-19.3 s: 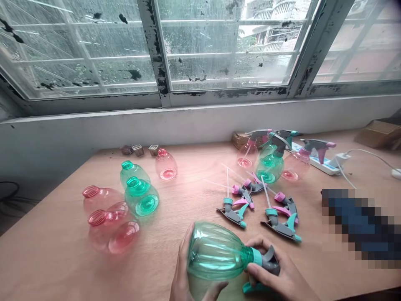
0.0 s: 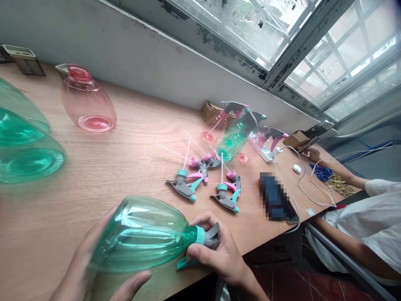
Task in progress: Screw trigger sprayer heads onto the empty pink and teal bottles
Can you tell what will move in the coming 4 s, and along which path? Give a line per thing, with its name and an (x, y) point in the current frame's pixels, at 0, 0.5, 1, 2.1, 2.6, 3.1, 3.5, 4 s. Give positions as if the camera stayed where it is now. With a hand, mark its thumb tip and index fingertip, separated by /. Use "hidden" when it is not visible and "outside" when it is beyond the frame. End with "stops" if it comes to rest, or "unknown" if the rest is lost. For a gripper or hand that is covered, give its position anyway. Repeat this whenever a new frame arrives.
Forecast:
right hand: (187, 253)/(191, 230) (187, 252)/(191, 229) (187, 254)/(191, 232) (188, 241)/(191, 230) (191, 236)/(192, 226) (191, 239)/(193, 228) (190, 244)/(191, 230) (191, 243)/(191, 229)

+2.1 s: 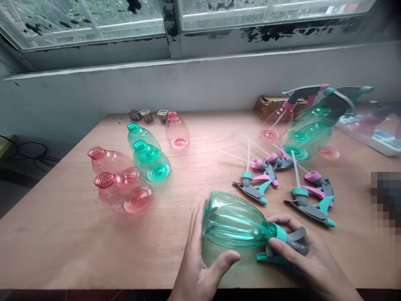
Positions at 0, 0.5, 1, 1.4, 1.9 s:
left hand: (232, 246)/(205, 202) (226, 239)/(206, 200) (234, 242)/(207, 200) (228, 236)/(205, 201) (233, 240)/(203, 199)

